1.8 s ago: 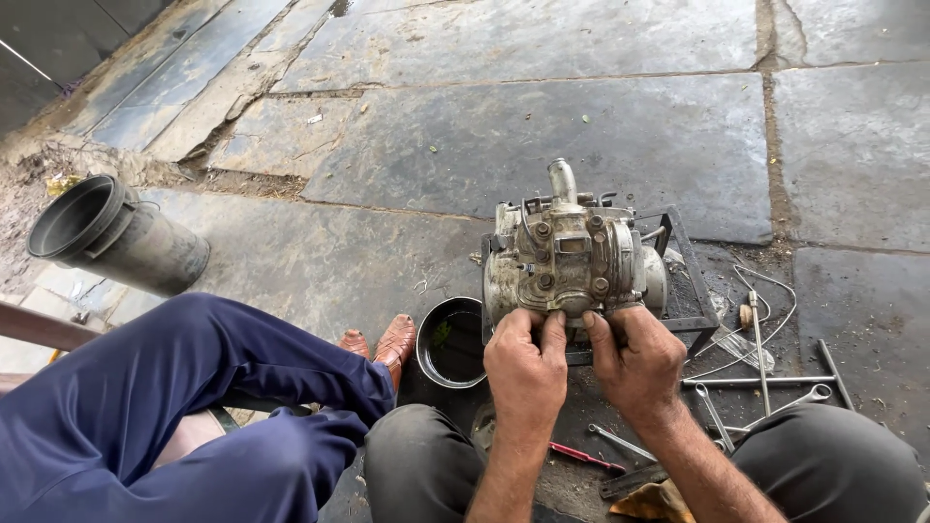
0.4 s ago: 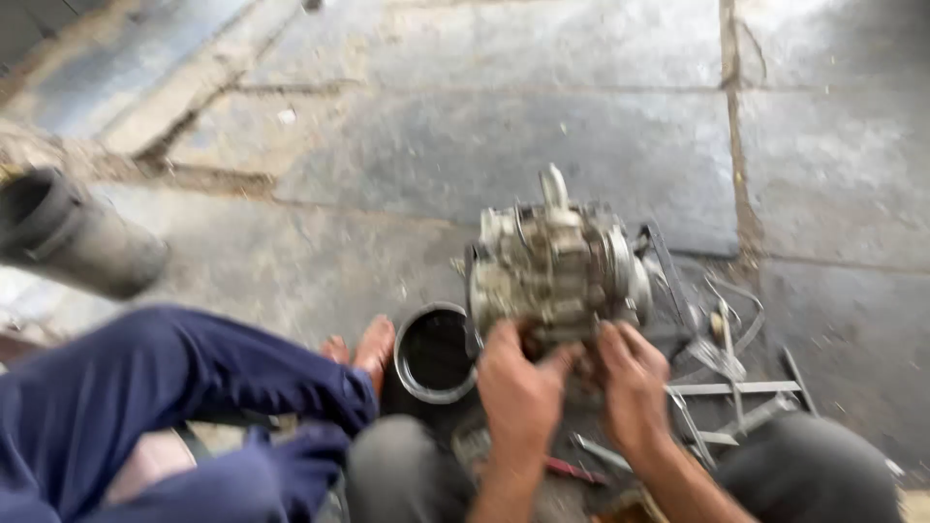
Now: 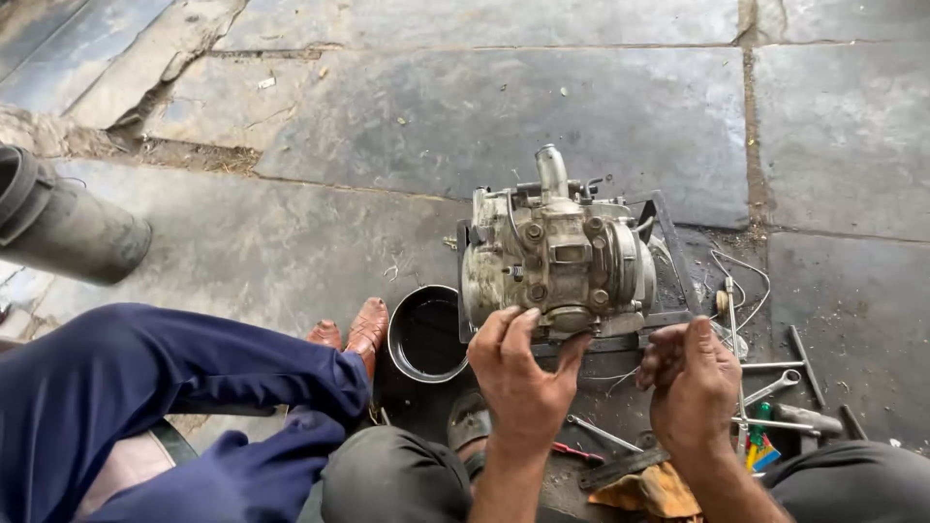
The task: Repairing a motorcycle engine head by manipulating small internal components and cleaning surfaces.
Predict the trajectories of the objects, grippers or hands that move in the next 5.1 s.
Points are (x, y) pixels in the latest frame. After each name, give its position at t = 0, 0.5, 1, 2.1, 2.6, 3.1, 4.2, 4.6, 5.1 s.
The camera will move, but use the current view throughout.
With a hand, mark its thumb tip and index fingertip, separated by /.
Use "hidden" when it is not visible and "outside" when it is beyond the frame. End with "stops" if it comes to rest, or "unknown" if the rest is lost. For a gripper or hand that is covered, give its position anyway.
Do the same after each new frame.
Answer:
silver offset ring spanner: (607, 434) (607, 434) (601, 444) (746, 473) (779, 472) (660, 429) (629, 413) (729, 390) (764, 479)
left hand: (591, 339)/(531, 313) (596, 350)/(539, 314) (588, 341)/(545, 313) (596, 358)/(541, 317) (610, 375)/(552, 323) (604, 366)/(551, 328) (597, 368)/(552, 332) (556, 382)/(554, 363) (596, 413)/(589, 406)
right hand: (709, 325)/(664, 343) (602, 429)/(618, 426) (612, 448)/(609, 441) (670, 395)/(639, 407) (644, 386)/(639, 369) (592, 376)/(580, 375) (581, 379)/(563, 371) (762, 336)/(746, 332) (864, 345)/(799, 340)

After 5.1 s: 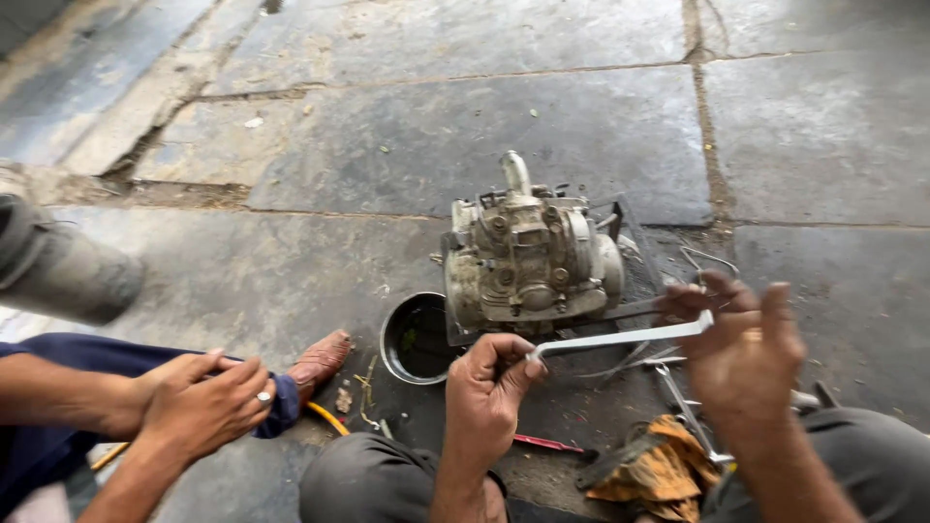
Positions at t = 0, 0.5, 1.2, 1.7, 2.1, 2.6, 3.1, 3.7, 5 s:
silver offset ring spanner: (622, 338) (572, 378) (639, 330) (555, 335) (649, 340) (652, 331) (579, 332) (640, 349) (652, 336)
left hand: (540, 359)/(535, 355) (549, 378)/(547, 360) (555, 326)/(484, 290) (541, 330)/(483, 291) (515, 326)/(485, 293) (551, 329)/(483, 292) (549, 321)/(484, 289) (530, 333)/(490, 291) (557, 329)/(500, 291)
right hand: (760, 283)/(710, 285) (581, 394)/(566, 400) (589, 335)/(589, 323) (525, 354)/(509, 344) (607, 349)/(584, 327) (599, 345)/(578, 319) (575, 347)/(572, 345) (598, 352)/(584, 335) (608, 337)/(588, 319)

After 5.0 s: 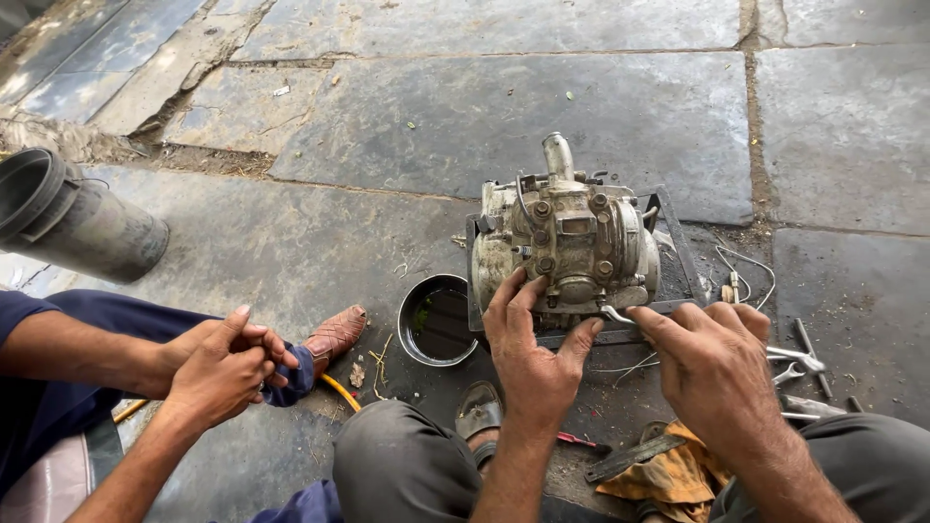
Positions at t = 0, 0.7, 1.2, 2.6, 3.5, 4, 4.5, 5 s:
silver offset ring spanner: (705, 338) (604, 317) (627, 337) (625, 345) (648, 340) (661, 338) stops
left hand: (600, 323)/(541, 278) (595, 303)/(541, 277) (595, 313)/(547, 275) (574, 302)/(546, 294) (569, 292)/(559, 282) (569, 295)/(543, 288) (563, 292)/(555, 306) (548, 288)/(548, 315)
right hand: (654, 336)/(634, 314) (582, 343)/(568, 325) (627, 355)/(623, 349) (616, 358)/(610, 349) (666, 388)/(660, 386) (647, 347)/(638, 323) (654, 343)/(650, 324) (655, 346)/(651, 326)

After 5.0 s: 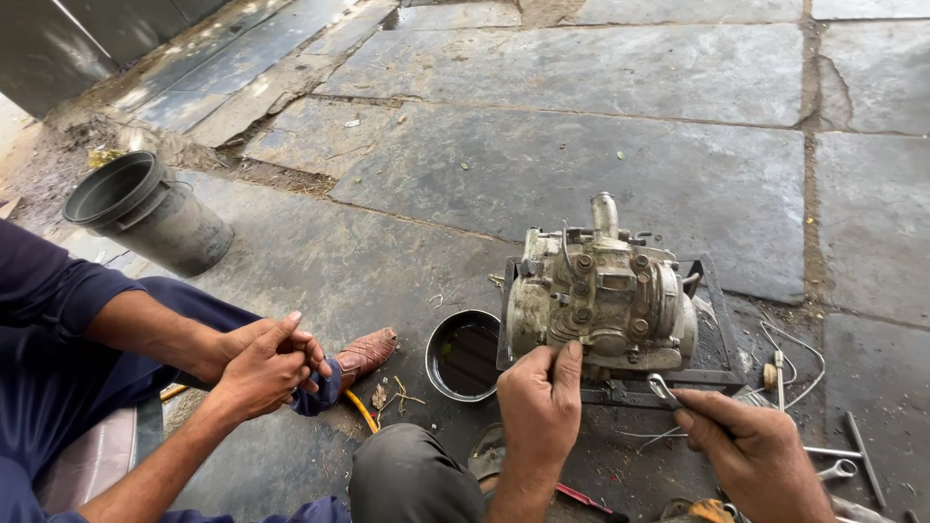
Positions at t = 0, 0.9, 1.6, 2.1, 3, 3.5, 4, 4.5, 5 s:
silver offset ring spanner: (689, 413) (674, 407) (707, 427) (693, 425) (681, 396) (623, 408) (623, 402) (735, 448) (731, 442)
left hand: (575, 345)/(573, 371) (586, 350)/(591, 373) (580, 339)/(578, 364) (593, 352)/(579, 351) (597, 347)/(587, 358) (589, 355)/(577, 365) (594, 352)/(581, 360) (585, 348)/(584, 354) (595, 364)/(585, 372)
right hand: (679, 419)/(676, 398) (670, 415)/(670, 397) (649, 419)/(647, 393) (650, 413)/(647, 384) (696, 403)/(684, 382) (637, 428)/(624, 398) (631, 430)/(613, 422) (650, 444)/(642, 421) (659, 442)/(656, 421)

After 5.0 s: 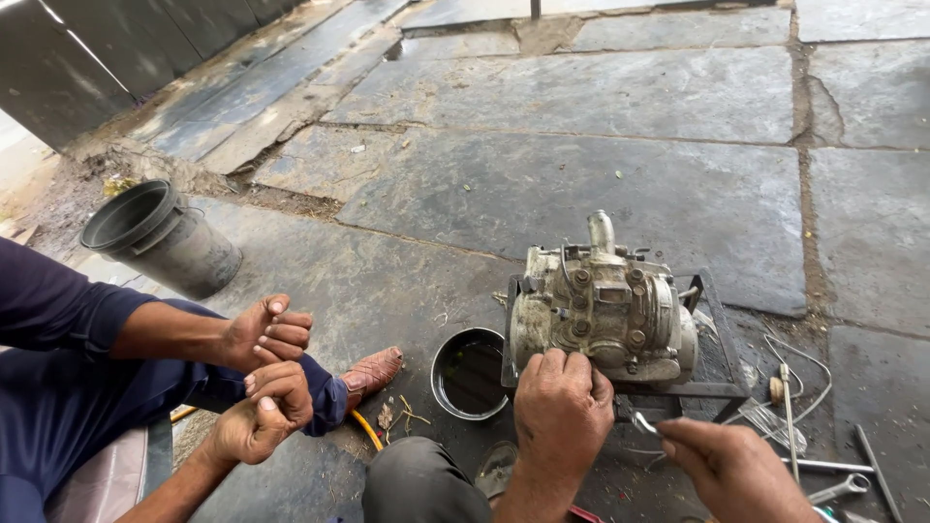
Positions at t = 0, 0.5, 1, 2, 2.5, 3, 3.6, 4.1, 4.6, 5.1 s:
silver offset ring spanner: (734, 452) (618, 410) (605, 394) (625, 428) (664, 422) (613, 416) (604, 419) (599, 424) (714, 435) (747, 423)
left hand: (595, 373)/(585, 381) (564, 367)/(563, 356) (584, 370)/(578, 362) (569, 380)/(571, 365) (591, 378)/(588, 374) (593, 378)/(589, 372) (593, 375)/(589, 367) (599, 382)/(594, 376) (638, 397)/(634, 390) (634, 397)/(632, 393)
right hand: (662, 452)/(659, 432) (623, 418)/(612, 403) (602, 402)/(598, 388) (626, 446)/(624, 440) (659, 432)/(661, 420) (616, 427)/(608, 424) (612, 435)/(612, 428) (595, 436)/(593, 428) (696, 438)/(684, 411) (703, 424)/(694, 403)

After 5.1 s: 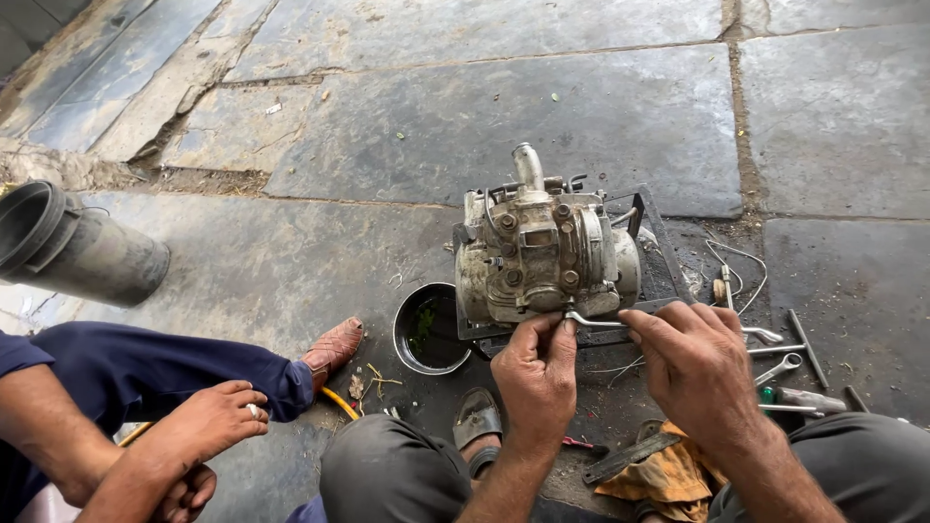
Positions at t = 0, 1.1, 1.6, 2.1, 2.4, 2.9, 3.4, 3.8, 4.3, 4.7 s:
silver offset ring spanner: (673, 327) (688, 325) (593, 342) (687, 328) (688, 318) (599, 336) (668, 337) (677, 322) (578, 331) (677, 329)
right hand: (635, 335)/(624, 318) (648, 336)/(625, 314) (587, 353)/(568, 345) (653, 344)/(624, 318) (654, 340)/(624, 314) (597, 353)/(588, 350) (625, 347)/(616, 332) (634, 330)/(624, 315) (562, 358)/(550, 348) (632, 342)/(623, 325)

